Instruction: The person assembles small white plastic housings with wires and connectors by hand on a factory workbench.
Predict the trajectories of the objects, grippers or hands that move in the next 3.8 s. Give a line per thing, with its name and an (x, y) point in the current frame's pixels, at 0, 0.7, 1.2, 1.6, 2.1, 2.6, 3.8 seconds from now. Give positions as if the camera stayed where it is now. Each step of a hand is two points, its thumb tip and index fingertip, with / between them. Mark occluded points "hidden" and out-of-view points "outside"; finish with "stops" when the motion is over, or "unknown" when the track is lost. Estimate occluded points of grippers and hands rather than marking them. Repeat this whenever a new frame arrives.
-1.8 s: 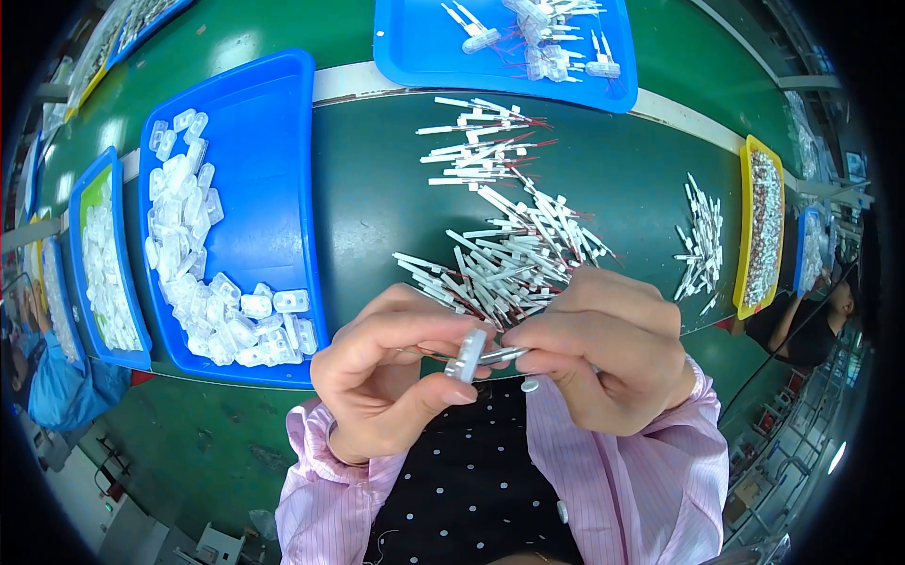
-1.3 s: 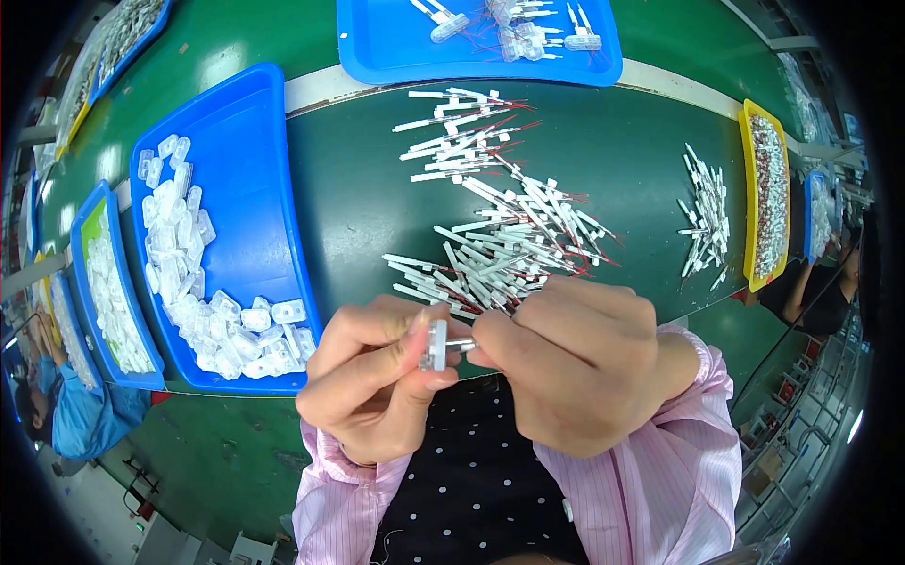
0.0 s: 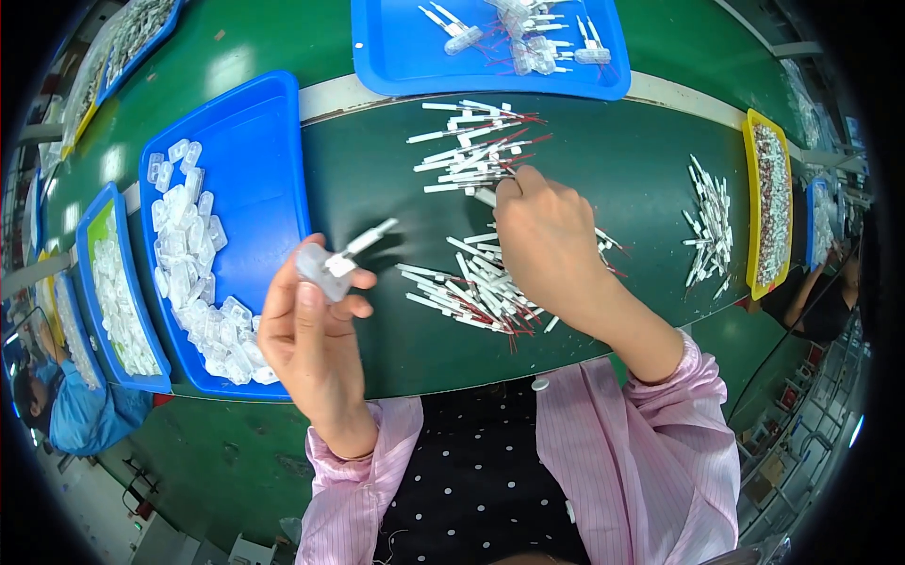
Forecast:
translucent white plastic housing: (321, 271) (411, 317) (427, 336) (427, 339) (435, 342) (440, 330) (454, 268)
white connector with red wire: (362, 243) (465, 321) (490, 349) (499, 348) (512, 349) (513, 335) (515, 245)
white connector with red wire: (489, 199) (564, 326) (553, 346) (541, 363) (519, 375) (510, 342) (515, 266)
left hand: (302, 284)/(311, 238) (409, 343)/(396, 252) (424, 373)/(414, 265) (430, 375)/(411, 274) (444, 380)/(420, 287) (455, 359)/(430, 284) (457, 304)/(419, 224)
right hand: (525, 225)/(523, 211) (590, 316)/(593, 303) (583, 350)/(595, 333) (574, 388)/(583, 368) (554, 397)/(567, 381) (501, 348)/(497, 328) (497, 275)/(500, 260)

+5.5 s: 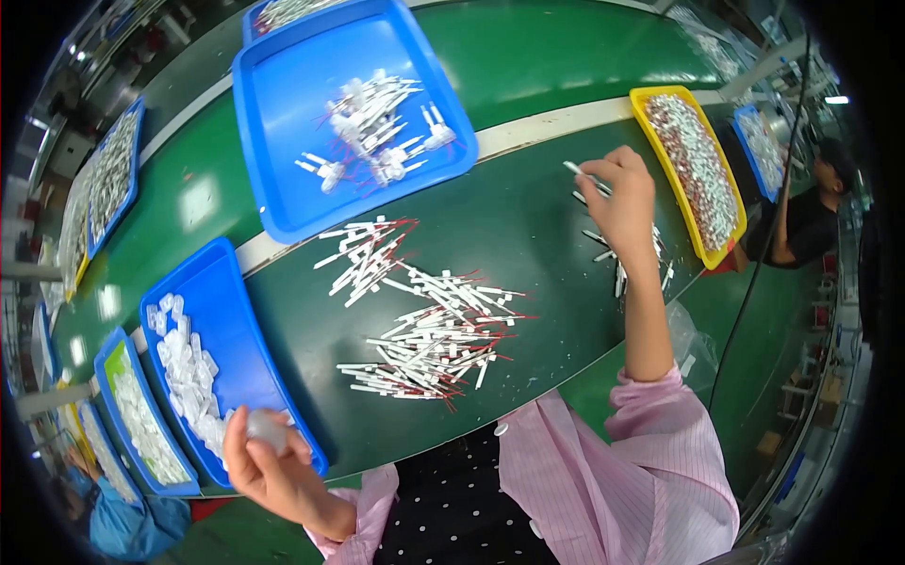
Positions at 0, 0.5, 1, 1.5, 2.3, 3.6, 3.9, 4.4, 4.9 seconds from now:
translucent white plastic housing: (267, 431) (367, 416) (360, 425) (364, 424) (383, 419) (364, 399) (368, 402) (361, 405) (376, 412)
white connector with red wire: (584, 175) (431, 408) (413, 420) (411, 415) (387, 417) (382, 405) (388, 410) (390, 410) (404, 412)
white connector with red wire: hidden hidden hidden hidden hidden (428, 382) (430, 379) (416, 417) (409, 414)
left hand: (250, 436)/(232, 401) (337, 432)/(333, 377) (337, 441)/(324, 390) (352, 443)/(341, 398) (384, 437)/(373, 408) (349, 416)/(358, 372) (352, 421)/(361, 375) (345, 421)/(361, 381) (376, 431)/(367, 395)
right hand: (592, 182)/(592, 170) (454, 400)/(441, 384) (437, 413)/(422, 401) (434, 412)/(428, 401) (413, 408)/(403, 408) (442, 391)/(427, 368) (448, 390)/(435, 365) (451, 424)/(440, 414) (417, 416)/(396, 403)

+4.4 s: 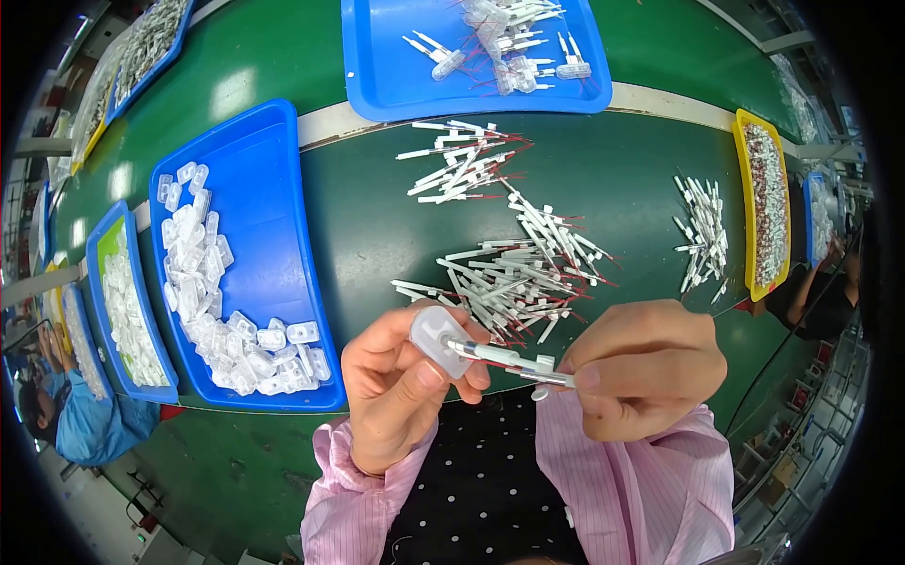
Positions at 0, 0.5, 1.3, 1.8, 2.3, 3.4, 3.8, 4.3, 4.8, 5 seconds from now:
translucent white plastic housing: (441, 340) (456, 352) (440, 256) (406, 18) stops
translucent white plastic housing: hidden hidden hidden hidden (214, 285) (459, 354) (454, 369) stops
white connector with red wire: (498, 356) (523, 363) (483, 236) (419, 1) stops
white connector with red wire: (544, 373) (532, 367) (494, 250) (427, 3) stops
white connector with red wire: hidden hidden hidden hidden (693, 187) (595, 353) (576, 369) (573, 373) (562, 349) (564, 351)
left hand: (436, 363)/(455, 309) (463, 380)/(461, 330) (423, 320)/(367, 250) (218, 258)/(203, 266) (229, 284)/(219, 270) (436, 371)/(459, 299) (440, 386)/(454, 316) (440, 387)/(450, 318) stops
right hand: (573, 387)/(582, 374) (530, 369)/(526, 351) (481, 254)/(480, 236) outside (703, 191)/(700, 182) (605, 363)/(617, 331) (590, 374)/(601, 344) (592, 373)/(598, 349) (587, 337)/(595, 335) (585, 348)/(595, 337)

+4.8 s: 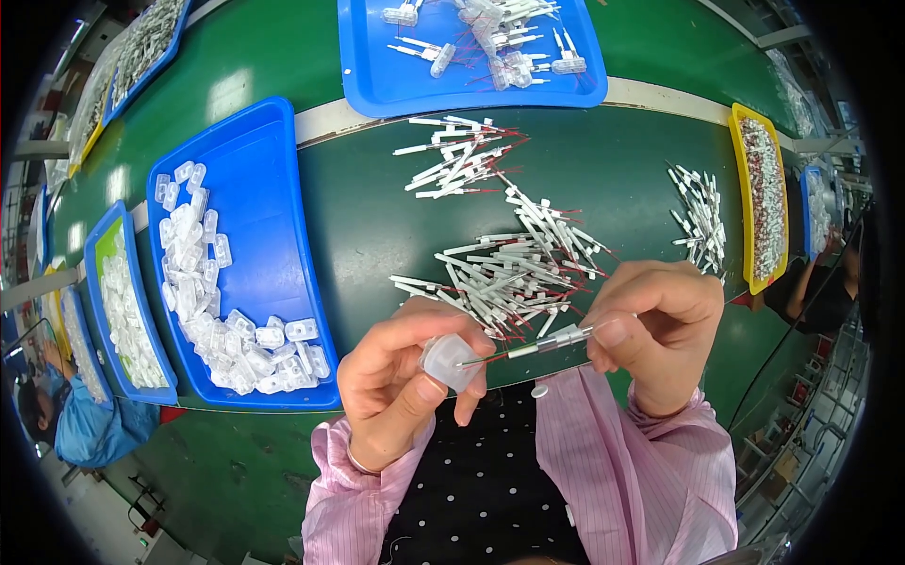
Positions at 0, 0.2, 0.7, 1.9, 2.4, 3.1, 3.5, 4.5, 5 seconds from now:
translucent white plastic housing: (451, 362) (449, 361) (447, 365) (438, 365) (461, 364) (454, 350) (390, 292) (437, 331) (444, 336)
white connector with red wire: (561, 339) (564, 340) (568, 378) (552, 382) (506, 359) (478, 349) (427, 284) (496, 340) (514, 340)
white connector with red wire: hidden hidden hidden hidden hidden hidden (508, 181) (537, 344) (519, 364)
left hand: (437, 381)/(447, 310) (437, 384)/(442, 311) (441, 385)/(445, 318) (433, 383)/(435, 317) (458, 389)/(456, 318) (466, 364)/(447, 329) (392, 307)/(374, 264) (427, 356)/(442, 301) (441, 369)/(437, 302)
right hand: (587, 326)/(595, 323) (585, 337)/(595, 326) (587, 397)/(608, 357) (561, 412)/(592, 364) (525, 374)/(535, 346) (505, 350)/(499, 335) (527, 188)/(534, 186) (553, 349)/(563, 331) (539, 375)/(541, 359)

